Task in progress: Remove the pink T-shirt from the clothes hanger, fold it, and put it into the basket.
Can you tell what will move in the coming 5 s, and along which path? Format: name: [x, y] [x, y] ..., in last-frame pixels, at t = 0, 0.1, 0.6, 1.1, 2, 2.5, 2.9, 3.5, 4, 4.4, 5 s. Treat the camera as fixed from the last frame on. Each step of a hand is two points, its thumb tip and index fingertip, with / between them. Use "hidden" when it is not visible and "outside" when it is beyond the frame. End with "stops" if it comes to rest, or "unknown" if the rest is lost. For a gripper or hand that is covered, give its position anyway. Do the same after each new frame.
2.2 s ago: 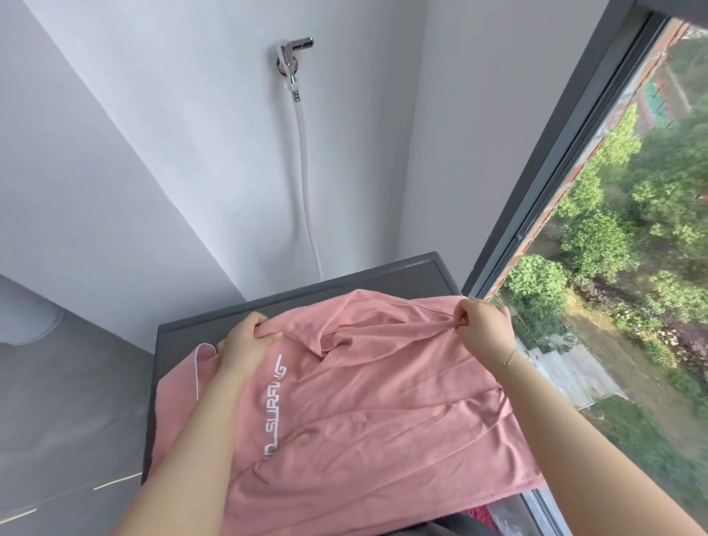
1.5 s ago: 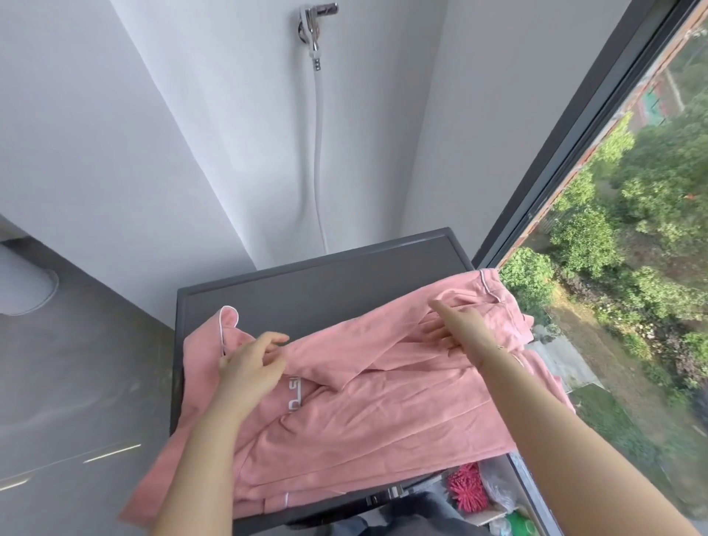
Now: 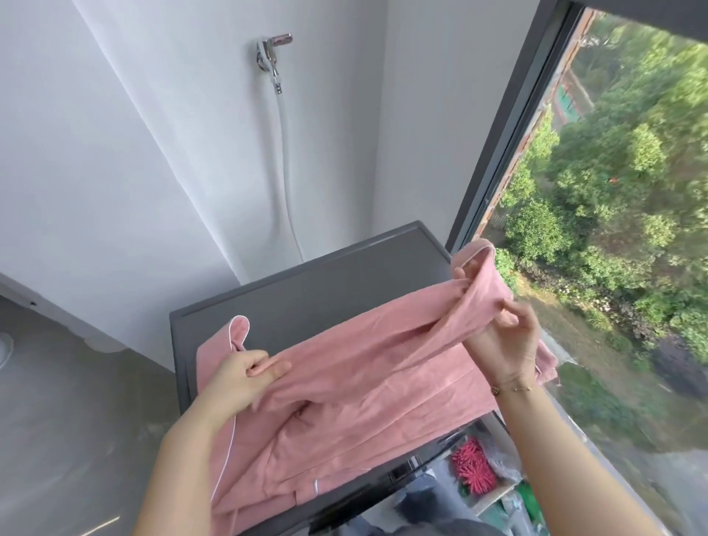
pink shirt with white piping: [354, 398] [356, 398] [355, 395] [364, 391] [365, 386] [362, 381] [357, 365] [365, 359] [369, 352] [383, 346] [384, 342]
left hand: [291, 364]/[254, 372] [283, 361]/[246, 374] [325, 378]/[317, 379] [305, 370]/[294, 379] [261, 345]/[264, 353] [246, 349]/[250, 357] [223, 348]/[234, 350] [326, 304]/[325, 308] [419, 286]/[406, 280] [435, 290]/[426, 289] [451, 311]/[450, 302]
right hand: [483, 304]/[455, 276] [499, 306]/[475, 277] [466, 311]/[463, 323] [498, 329]/[483, 328] [465, 290]/[472, 296] [459, 259]/[462, 265] [465, 250]/[470, 255] [467, 231]/[471, 223] [464, 253]/[461, 236] [454, 284]/[464, 281] [483, 278]/[494, 288]

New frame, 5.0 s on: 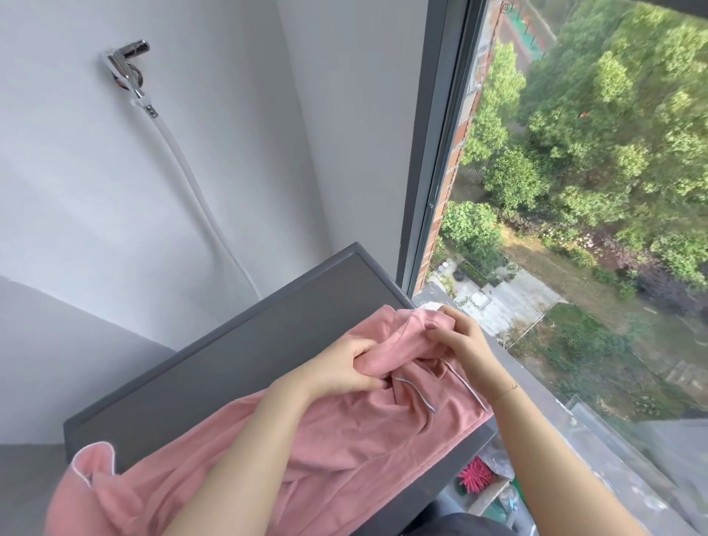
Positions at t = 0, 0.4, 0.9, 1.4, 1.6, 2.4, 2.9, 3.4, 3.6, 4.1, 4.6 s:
pink shirt with white piping: [308, 442] [300, 449] [293, 436] [299, 440] [302, 443] [293, 445] [293, 448] [282, 466] [274, 479] [274, 492] [284, 483]
left hand: [387, 383]/[386, 369] [361, 381]/[360, 372] [304, 306]/[304, 309] [360, 325]/[355, 327] [365, 330]/[368, 329] [349, 355]/[348, 362] [317, 345]/[322, 341] [296, 415]/[291, 404] [274, 461]/[265, 446] [234, 414]/[228, 424] [221, 449]/[200, 479]
right hand: [423, 331]/[439, 338] [420, 315]/[434, 337] [390, 284]/[403, 299] [393, 322]/[418, 327] [396, 350]/[411, 344] [408, 320]/[390, 316] [418, 302]/[414, 295] [427, 440]/[463, 447] [424, 435]/[428, 441] [438, 323]/[444, 307] [418, 337]/[415, 317]

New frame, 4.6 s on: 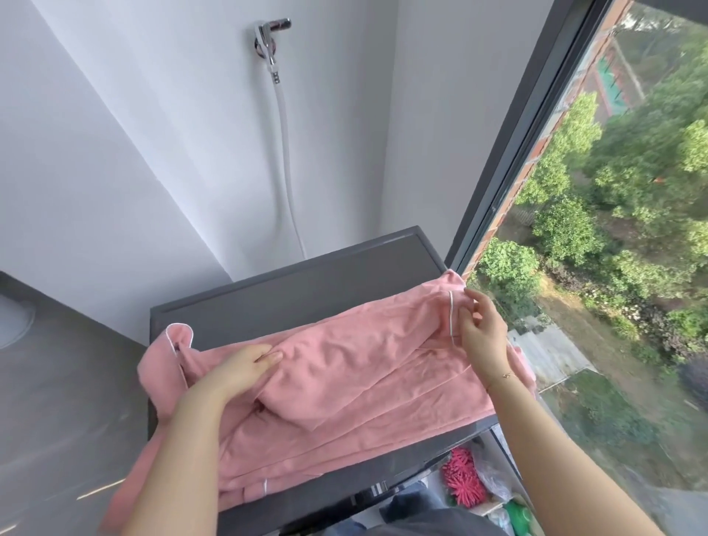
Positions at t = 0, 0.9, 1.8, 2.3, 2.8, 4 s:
pink shirt with white piping: [326, 392] [333, 383] [331, 390] [334, 389] [372, 358] [339, 369]
left hand: [279, 354]/[262, 368] [351, 356]/[363, 317] [416, 359]/[405, 319] [413, 347]/[421, 323] [386, 316]/[392, 302] [292, 335]/[299, 326]
right hand: [466, 306]/[466, 290] [475, 319]/[471, 326] [468, 324]/[490, 327] unknown

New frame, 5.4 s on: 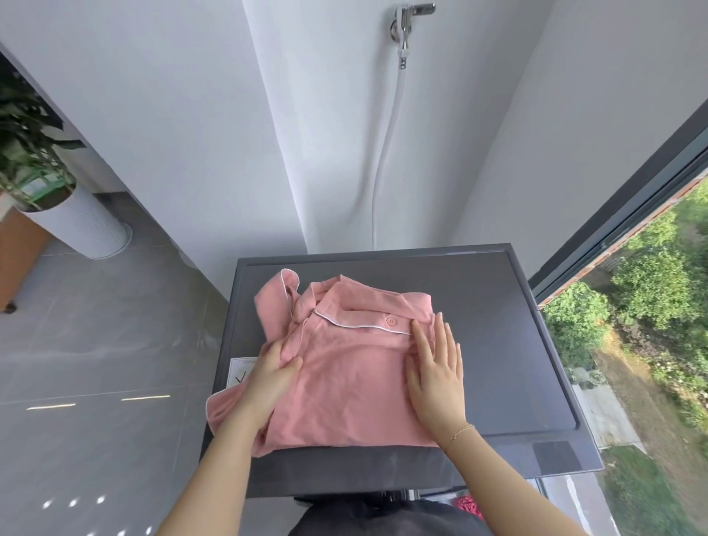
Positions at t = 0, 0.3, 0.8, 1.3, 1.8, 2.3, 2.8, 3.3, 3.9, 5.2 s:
pink shirt with white piping: [343, 370] [331, 368] [340, 362] [336, 360] [330, 371] [369, 359] [375, 362] [347, 365] [355, 363] [351, 346]
left hand: [299, 358]/[297, 338] [285, 355]/[292, 336] [333, 280]/[324, 265] [336, 282]/[349, 277] [307, 330]/[317, 341] [356, 339]/[357, 320] [339, 300]/[372, 315] [322, 333]/[329, 342] [338, 392]/[318, 417] [295, 331]/[275, 330]
right hand: [416, 357]/[415, 322] [404, 353]/[388, 310] [399, 351]/[398, 317] [398, 350]/[399, 318] [410, 354]/[429, 348] [434, 339]/[427, 331] [413, 330]/[404, 301] [344, 373]/[348, 333] [344, 305]/[360, 271] [431, 329]/[419, 361]

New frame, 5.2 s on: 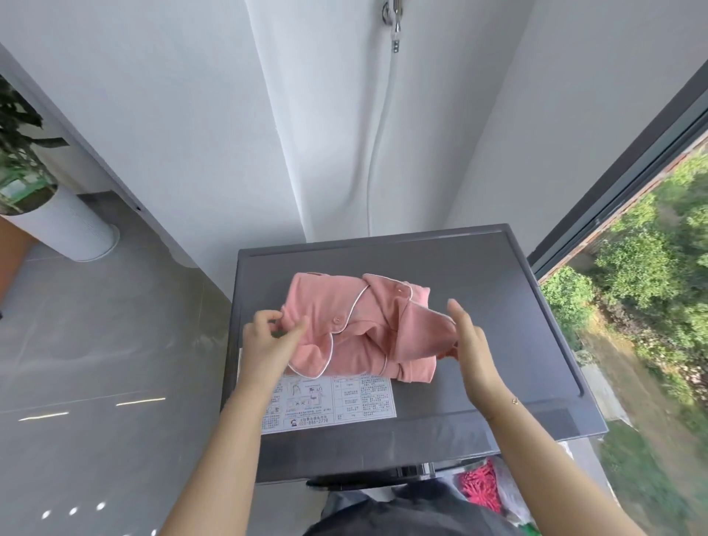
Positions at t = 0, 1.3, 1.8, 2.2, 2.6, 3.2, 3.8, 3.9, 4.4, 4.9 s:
pink shirt with white piping: [363, 328] [349, 345] [349, 336] [362, 345] [358, 346] [354, 346] [356, 348] [356, 353] [384, 407] outside
left hand: [306, 317]/[286, 317] [262, 331]/[256, 348] [317, 346]/[322, 342] [335, 386]/[326, 366] [309, 412]/[260, 365] [307, 331]/[294, 330] [318, 328]/[320, 344] [319, 330]/[323, 340] [341, 364]/[349, 355] outside
right hand: [442, 306]/[430, 339] [441, 354]/[450, 373] [397, 356]/[387, 354] [399, 380]/[402, 404] [449, 399]/[434, 393] [409, 344]/[388, 325] [401, 346]/[419, 345] [397, 357]/[406, 352] [438, 464]/[434, 424] outside

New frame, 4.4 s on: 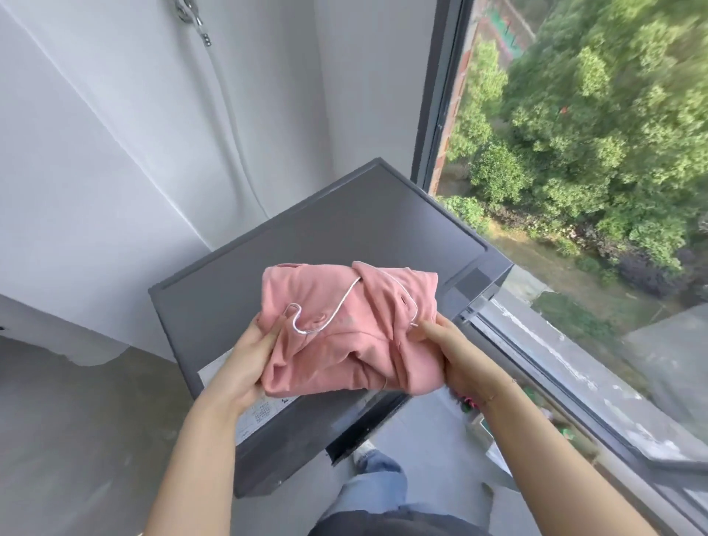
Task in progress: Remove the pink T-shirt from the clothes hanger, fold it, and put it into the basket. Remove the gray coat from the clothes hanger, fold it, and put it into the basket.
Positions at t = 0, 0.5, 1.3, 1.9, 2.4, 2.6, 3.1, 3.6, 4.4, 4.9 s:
pink shirt with white piping: [350, 329] [618, 498] outside outside outside outside outside outside hidden hidden
left hand: [294, 311]/[298, 305] [600, 435]/[579, 410] outside outside outside outside outside outside unknown
right hand: [407, 336]/[392, 315] outside outside outside outside outside outside unknown

